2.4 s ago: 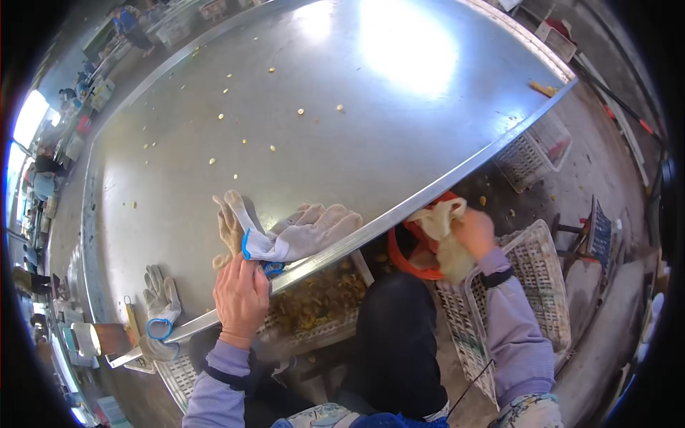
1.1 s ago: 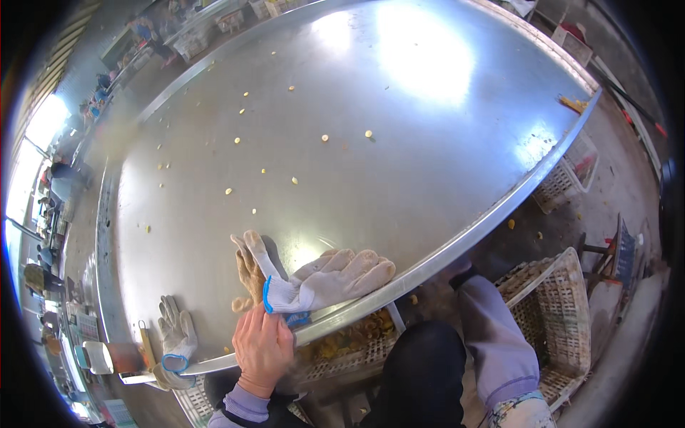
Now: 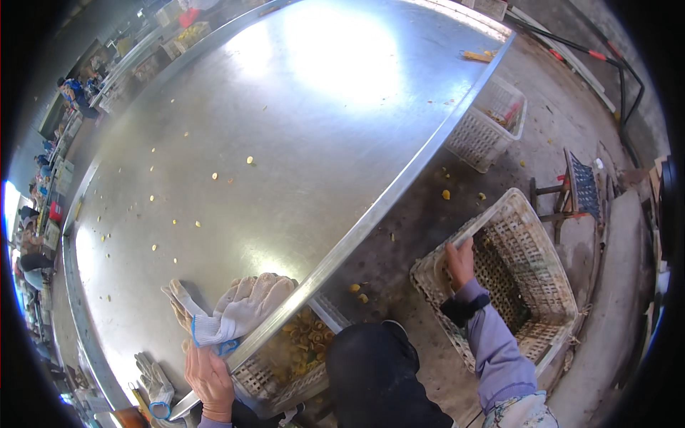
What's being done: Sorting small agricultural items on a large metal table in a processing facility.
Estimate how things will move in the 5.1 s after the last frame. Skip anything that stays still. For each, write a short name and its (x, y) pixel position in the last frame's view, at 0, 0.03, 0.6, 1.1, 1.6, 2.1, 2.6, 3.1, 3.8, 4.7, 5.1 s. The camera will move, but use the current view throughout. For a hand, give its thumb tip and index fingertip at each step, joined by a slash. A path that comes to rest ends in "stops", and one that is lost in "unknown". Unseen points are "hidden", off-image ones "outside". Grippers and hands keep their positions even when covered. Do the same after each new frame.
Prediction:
dirty beige plastic crate: (503, 280) (502, 278) (464, 240) (468, 245) stops
grey work glove with blue cuff: (156, 385) (156, 385) (156, 385) (156, 385) (156, 385) (156, 385) (155, 383) outside outside (159, 388) (160, 386)
whitish work glove with blue cuff: (244, 310) (244, 310) (244, 310) (244, 310) (244, 310) (246, 301) (235, 320) (187, 400) (187, 400) (220, 336) (199, 337)
left hand: (214, 359)/(210, 340) (214, 359)/(210, 341) (214, 361)/(210, 344) (222, 350)/(212, 339) (229, 339)/(223, 334) (228, 347)/(219, 336) (161, 401)/(147, 389) outside outside (166, 419)/(157, 407) (205, 389)/(202, 372)
right hand: (447, 245)/(461, 238) (446, 240)/(459, 234) (417, 263)/(423, 230) (440, 241)/(441, 217) (256, 342)/(240, 317) (245, 328)/(233, 301) (239, 339)/(229, 317) outside/(185, 427) (212, 424)/(202, 414) (227, 322)/(220, 302) (236, 300)/(239, 290)

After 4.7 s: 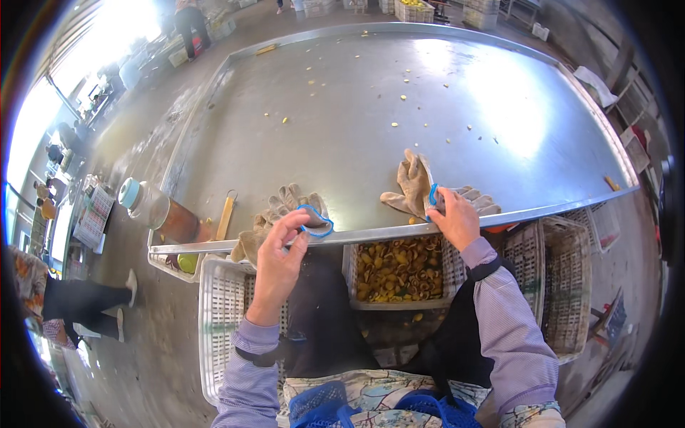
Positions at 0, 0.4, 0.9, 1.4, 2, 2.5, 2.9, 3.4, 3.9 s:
whitish work glove with blue cuff: (467, 200) (441, 192) (491, 196) (556, 229) (533, 226) hidden hidden hidden hidden
left hand: (304, 235)/(305, 218) (397, 232)/(393, 221) (442, 236)/(429, 220) (433, 235)/(421, 227) (423, 239)/(418, 227) (430, 240)/(408, 230) (421, 247)/(413, 231) (436, 245)/(424, 232) (439, 234)/(426, 225)
right hand: (433, 205)/(442, 190) (469, 194)/(467, 191) (506, 205)/(499, 200) (575, 235)/(565, 222) (534, 234)/(532, 227) (524, 216)/(518, 212) (502, 225)/(499, 224) (506, 245)/(504, 241) (521, 259)/(514, 253)

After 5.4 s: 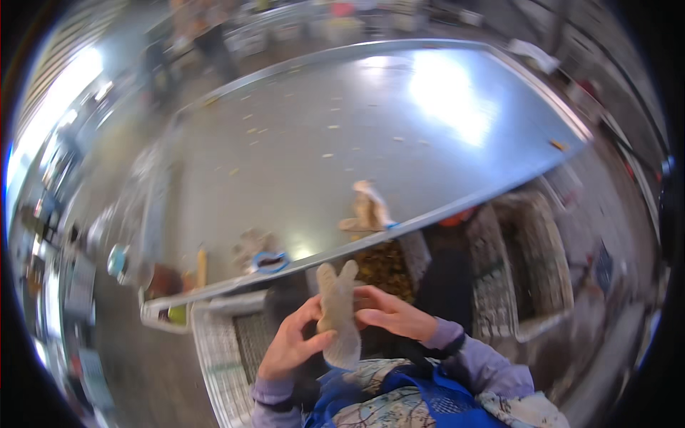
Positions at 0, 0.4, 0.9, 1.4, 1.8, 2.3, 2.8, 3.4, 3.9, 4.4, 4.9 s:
stained beige work glove: (339, 314) (405, 309) (472, 339) (465, 350) (463, 348) (467, 352) (472, 356) (470, 354) (469, 356) (499, 356) (539, 354)
left hand: (332, 336)/(331, 317) (378, 322)/(384, 308) (402, 307)/(405, 300) (354, 235)/(351, 210) (356, 244)/(356, 218) (340, 237)/(343, 211) (332, 231)/(341, 207) (343, 237)/(348, 212) (337, 233)/(341, 207) (338, 233)/(348, 210) (334, 236)/(337, 229)
right hand: (362, 311)/(349, 295) (430, 295)/(417, 299) (488, 329)/(477, 337) (478, 342)/(466, 351) (475, 340)/(463, 348) unknown

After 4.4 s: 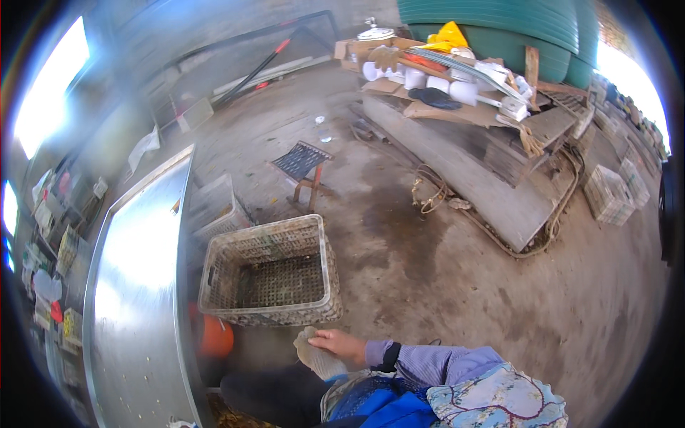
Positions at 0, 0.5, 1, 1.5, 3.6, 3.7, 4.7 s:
stained beige work glove: (317, 353) (275, 353) (272, 374) (275, 386) (479, 239) stops
right hand: (309, 343)/(306, 346) (295, 337)/(277, 331) (283, 377)/(280, 362) (295, 394)/(281, 377) (448, 271)/(448, 277) (437, 279)/(437, 285) (261, 404)/(248, 388)

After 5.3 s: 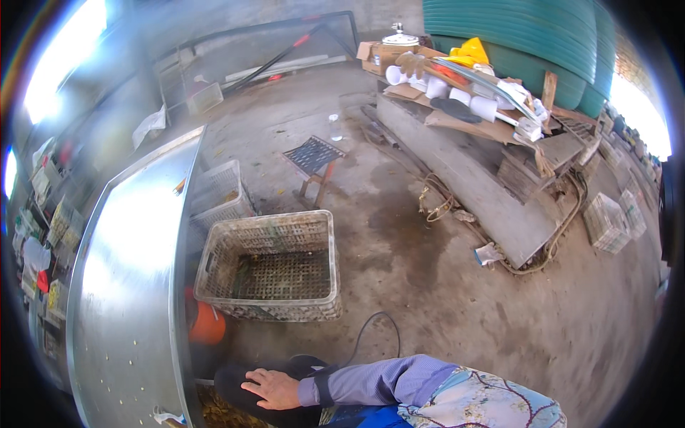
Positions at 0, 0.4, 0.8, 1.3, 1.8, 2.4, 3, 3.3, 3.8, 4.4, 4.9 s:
right hand: (261, 403)/(244, 384) (260, 403)/(243, 383) (260, 404)/(243, 384) (259, 405)/(242, 385) (259, 407)/(242, 387) (275, 388)/(253, 375) (273, 380)/(250, 368) (271, 380)/(248, 367) (265, 385)/(247, 367) (208, 405)/(190, 395) (190, 396)/(176, 386)

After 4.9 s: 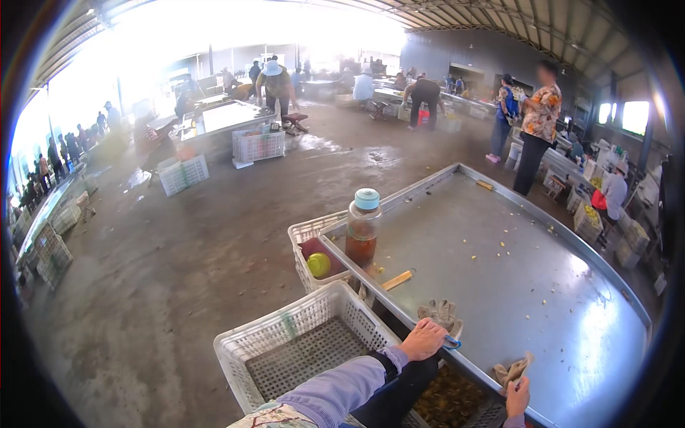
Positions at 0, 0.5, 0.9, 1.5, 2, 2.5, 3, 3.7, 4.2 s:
white crate of yellow-brown peels: (455, 401) (455, 401) (455, 401) (455, 401) (455, 401) (455, 401) (446, 410) (458, 424) (465, 414)
right hand: (510, 385)/(524, 377) (513, 386)/(525, 378) (512, 384)/(518, 382) (513, 382)/(519, 381) (514, 382)/(519, 382) (498, 401)/(501, 395) outside/(420, 424) outside (473, 421)/(479, 415)

